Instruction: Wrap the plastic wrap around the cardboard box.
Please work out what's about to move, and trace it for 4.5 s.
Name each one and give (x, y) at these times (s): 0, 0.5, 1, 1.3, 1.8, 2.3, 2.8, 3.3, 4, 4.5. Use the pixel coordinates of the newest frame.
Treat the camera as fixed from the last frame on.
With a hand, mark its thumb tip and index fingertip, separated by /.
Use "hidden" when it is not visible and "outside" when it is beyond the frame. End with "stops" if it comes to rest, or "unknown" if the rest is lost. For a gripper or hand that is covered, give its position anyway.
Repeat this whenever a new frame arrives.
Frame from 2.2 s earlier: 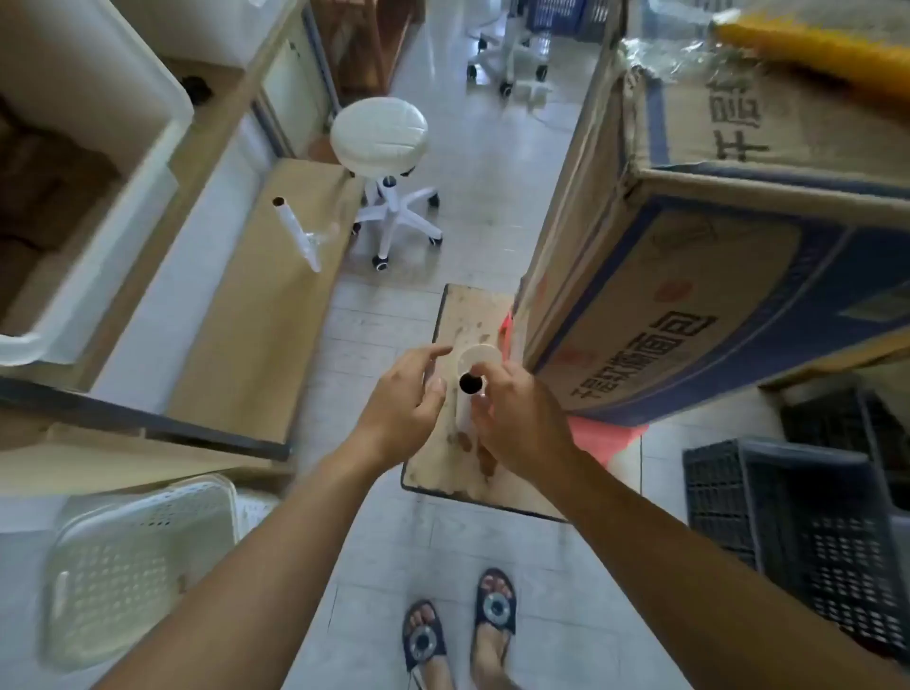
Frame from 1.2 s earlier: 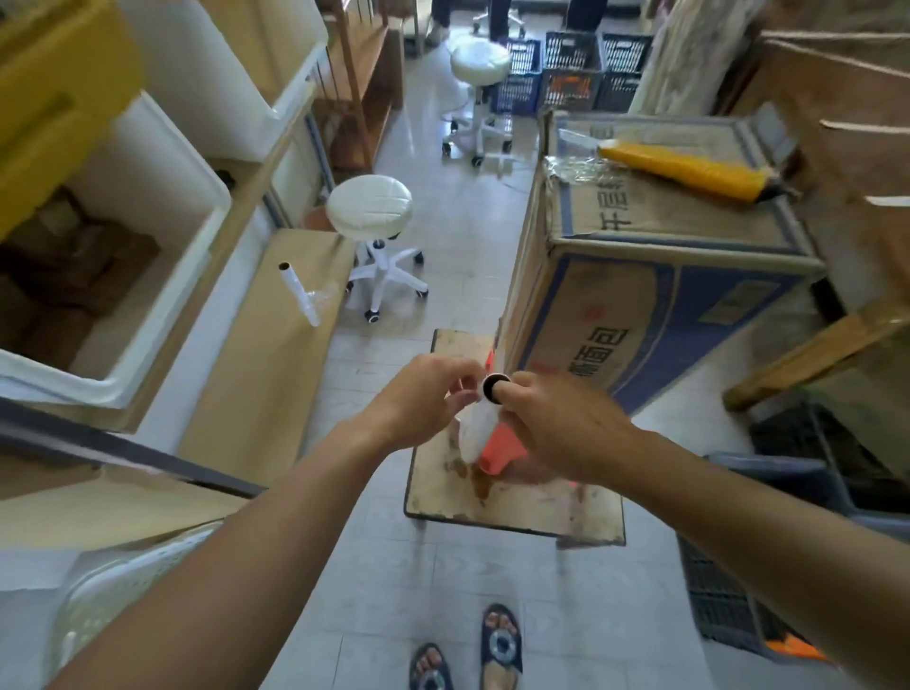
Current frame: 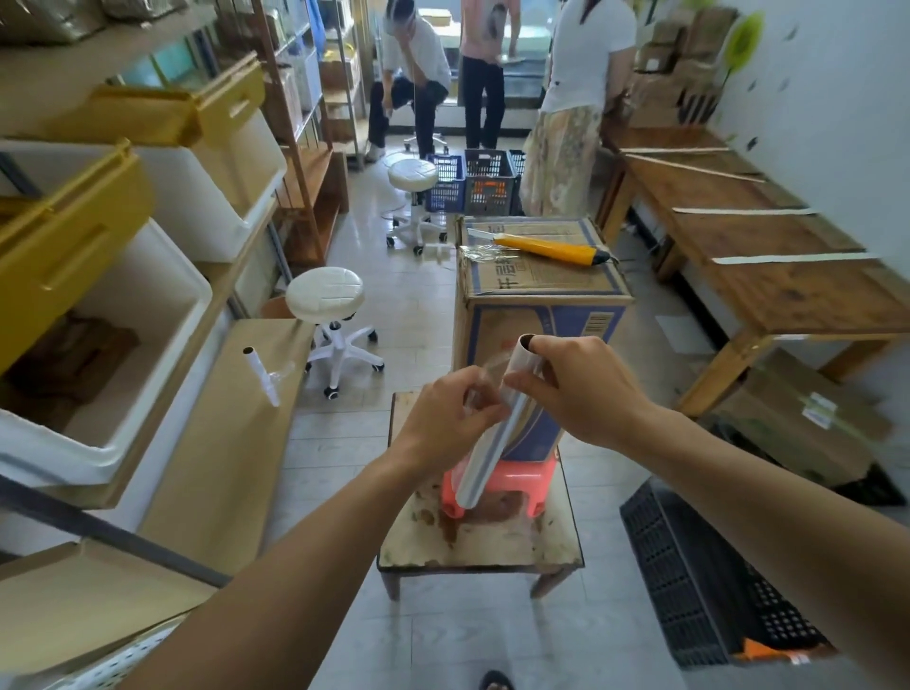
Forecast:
large roll of clear plastic wrap: (495, 424) (518, 403) (475, 460) (471, 481) (446, 399) (406, 392) (436, 404) (486, 398) (465, 370) (475, 360)
left hand: (508, 405)/(501, 401) (511, 381)/(512, 381) (463, 373)/(469, 387) (455, 386)/(461, 394) (400, 422)/(423, 383) (389, 376)/(403, 368) (382, 350)/(397, 372) (442, 346)/(447, 369) (403, 316)/(409, 333) (432, 312)/(439, 321)
right hand: (503, 368)/(513, 346) (529, 370)/(547, 333) (510, 407)/(482, 365) (472, 443)/(460, 387) (423, 438)/(435, 412) (377, 428)/(396, 394) (404, 436)/(424, 408) (465, 391)/(487, 349) (439, 329)/(468, 333) (463, 345)/(488, 315)

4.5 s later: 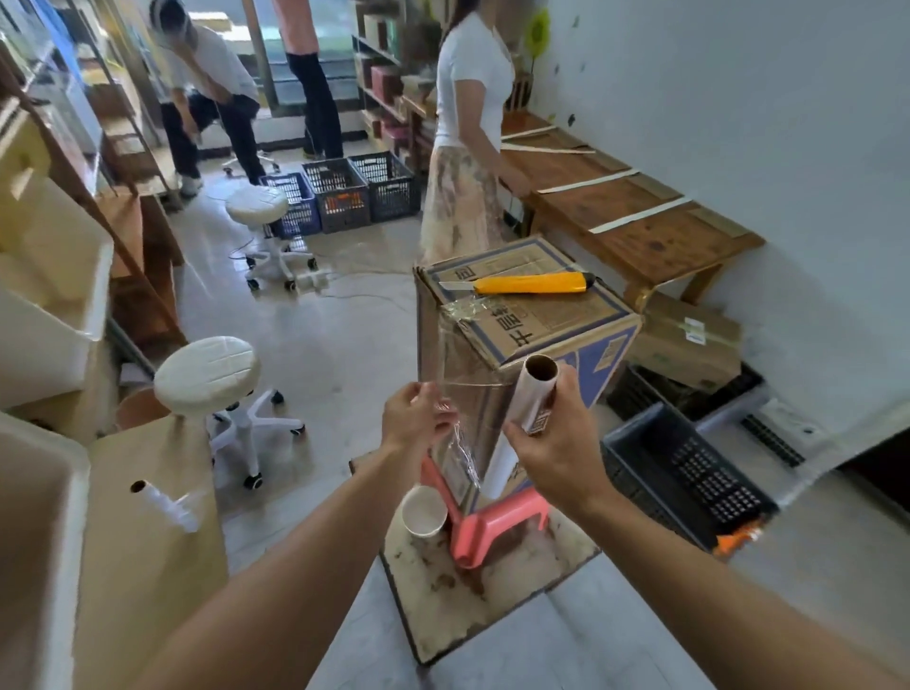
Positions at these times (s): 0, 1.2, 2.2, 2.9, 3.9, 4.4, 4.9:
large roll of clear plastic wrap: (515, 431) (508, 434) (538, 431) (568, 423) (609, 410) (634, 394) (640, 376)
left hand: (429, 386)/(442, 395) (443, 355)/(452, 372) (502, 339)/(516, 353) (501, 334)/(503, 347) (500, 335)/(500, 355) (494, 338)/(517, 355) (505, 305)/(496, 337)
right hand: (505, 423)/(528, 384) (485, 409)/(528, 391) (524, 422)/(548, 396) (555, 434)/(561, 416) (589, 412)/(598, 388) (608, 389)/(626, 371) (633, 389)/(639, 354)

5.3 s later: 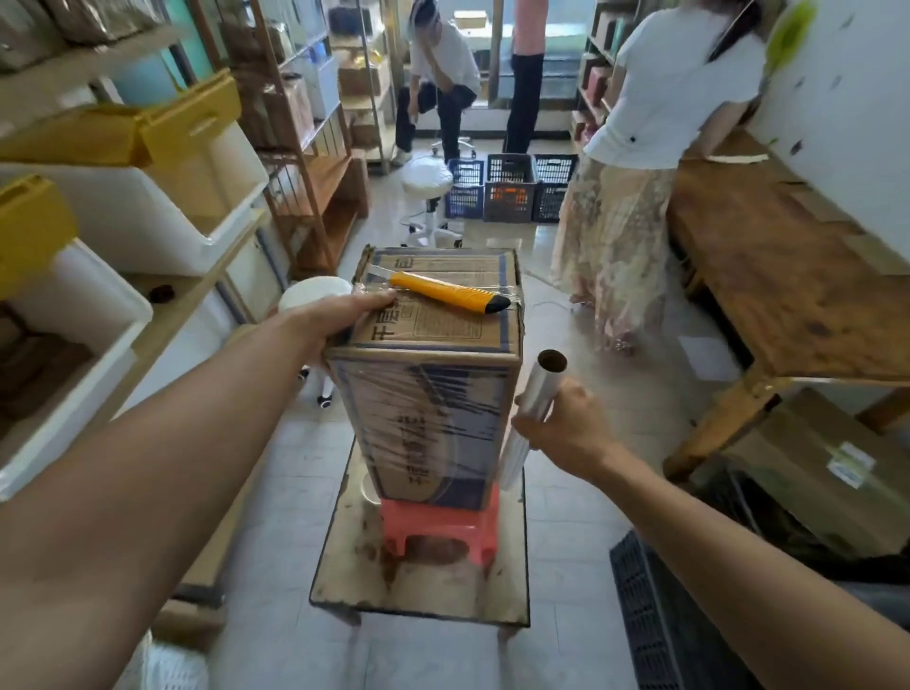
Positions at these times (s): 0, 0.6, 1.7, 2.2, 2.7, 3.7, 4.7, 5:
large roll of clear plastic wrap: (528, 421) (529, 398) (525, 341) (523, 324) (520, 315) (493, 295) (467, 293) (448, 299)
left hand: (407, 296)/(389, 332) (403, 289)/(402, 312) (413, 285)/(368, 305) (399, 296)/(383, 316) (384, 256)/(394, 280) (379, 236)/(346, 308) (356, 253)/(348, 302) (353, 255)/(356, 305)
right hand: (512, 413)/(524, 393) (517, 398)/(519, 373) (529, 335)/(529, 317) (519, 332)/(517, 305) (522, 321)/(512, 300) (505, 303)/(465, 285) (482, 297)/(453, 297) (452, 297)/(439, 300)

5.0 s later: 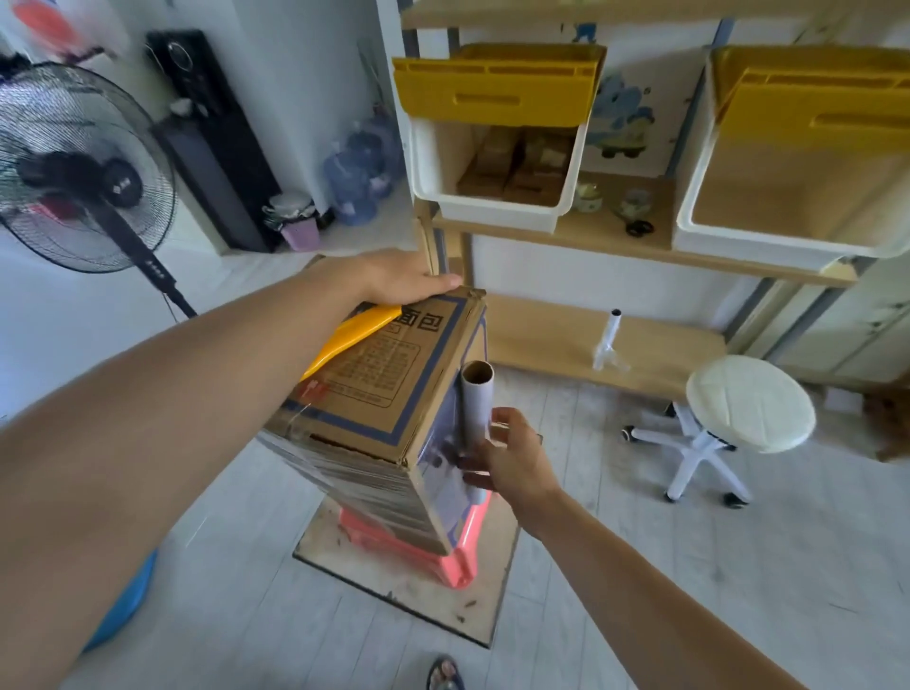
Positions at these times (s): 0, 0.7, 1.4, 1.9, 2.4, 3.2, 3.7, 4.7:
large roll of clear plastic wrap: (478, 434) (497, 388) (503, 361) (473, 349) (456, 340) (426, 335) (431, 327) (437, 300)
left hand: (461, 276)/(427, 303) (459, 262)/(424, 302) (454, 262)/(419, 308) (435, 247)/(437, 266) (426, 236)/(424, 234) (417, 233)/(406, 254) (426, 285)/(405, 279) (409, 257)/(382, 262)
right hand: (475, 437)/(482, 422) (495, 396)/(503, 378) (495, 376)/(497, 356) (481, 359)/(458, 336) (461, 355)/(446, 342) (435, 338)/(406, 333) (433, 326)/(391, 326) (429, 306)/(400, 298)

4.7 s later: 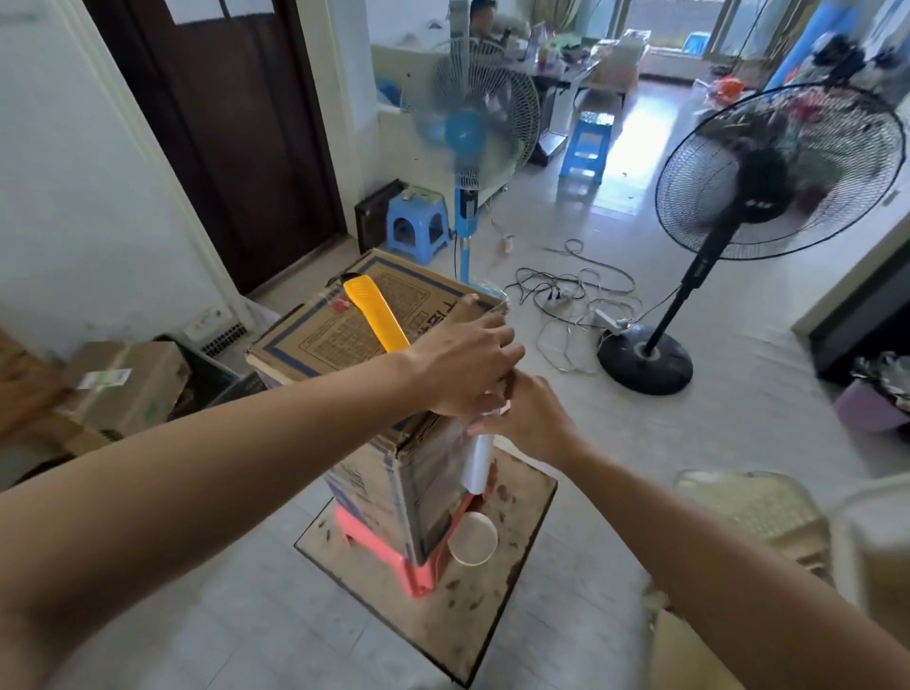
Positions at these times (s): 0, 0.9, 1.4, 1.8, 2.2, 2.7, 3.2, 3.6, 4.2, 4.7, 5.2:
large roll of clear plastic wrap: (483, 444) (492, 409) (499, 399) (499, 400) (498, 394) (501, 387) (512, 378) (471, 347) (537, 362) (487, 402) (504, 386)
left hand: (511, 395)/(505, 367) (505, 332)/(504, 294) (490, 345)/(499, 301) (491, 349)/(499, 301) (490, 345)/(489, 318) (491, 343)/(486, 332) (480, 353)/(471, 338) (480, 336)/(465, 340) (490, 412)/(481, 415) (492, 452)/(487, 451) (509, 437)/(504, 412)
right hand: (467, 430)/(476, 397) (472, 401)/(474, 360) (492, 394)/(502, 328) (498, 394)/(495, 345) (510, 380)/(502, 344) (510, 370)/(499, 341) (512, 370)/(495, 344) (517, 366)/(492, 345) (526, 360)/(499, 344) (524, 357)/(504, 337) (524, 327)/(509, 329)

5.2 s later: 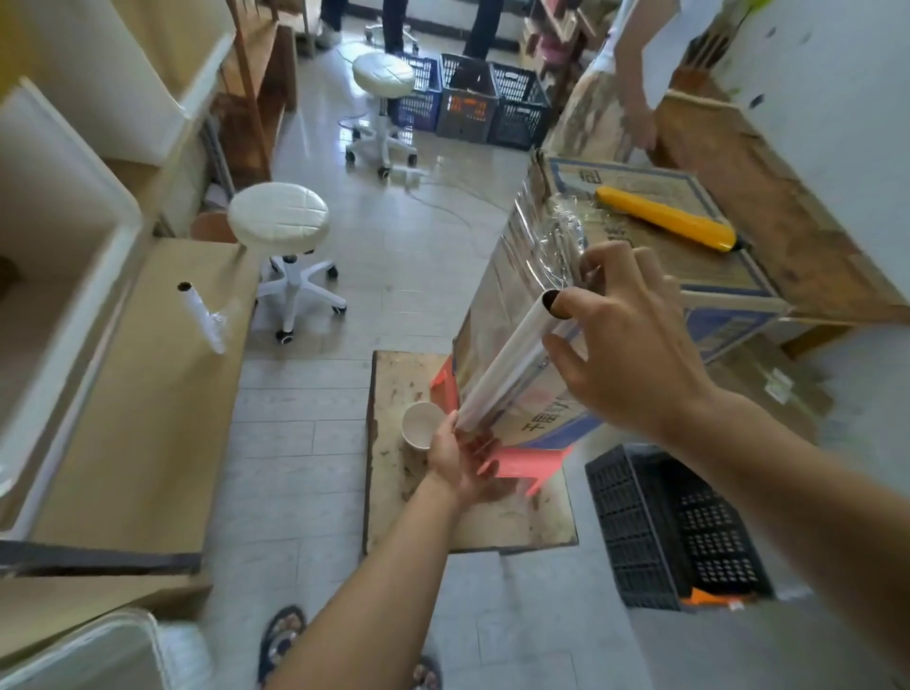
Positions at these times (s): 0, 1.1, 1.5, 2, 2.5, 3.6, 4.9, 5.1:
large roll of clear plastic wrap: (506, 364) (603, 415) (662, 425) (661, 391) (650, 349) (599, 279) (528, 267) (510, 271)
left hand: (457, 413)/(481, 428) (545, 467)/(566, 466) (624, 473)/(629, 478) (641, 447)/(638, 431) (641, 418)/(626, 399) (602, 341)/(586, 326) (535, 292)/(512, 297) (518, 294)/(490, 312)
right hand: (547, 338)/(558, 311) (662, 408)/(660, 362) (721, 416)/(706, 388) (732, 376)/(714, 360) (729, 310)/(690, 302) (651, 224)/(627, 227) (546, 191)/(549, 224) (527, 193)/(534, 221)

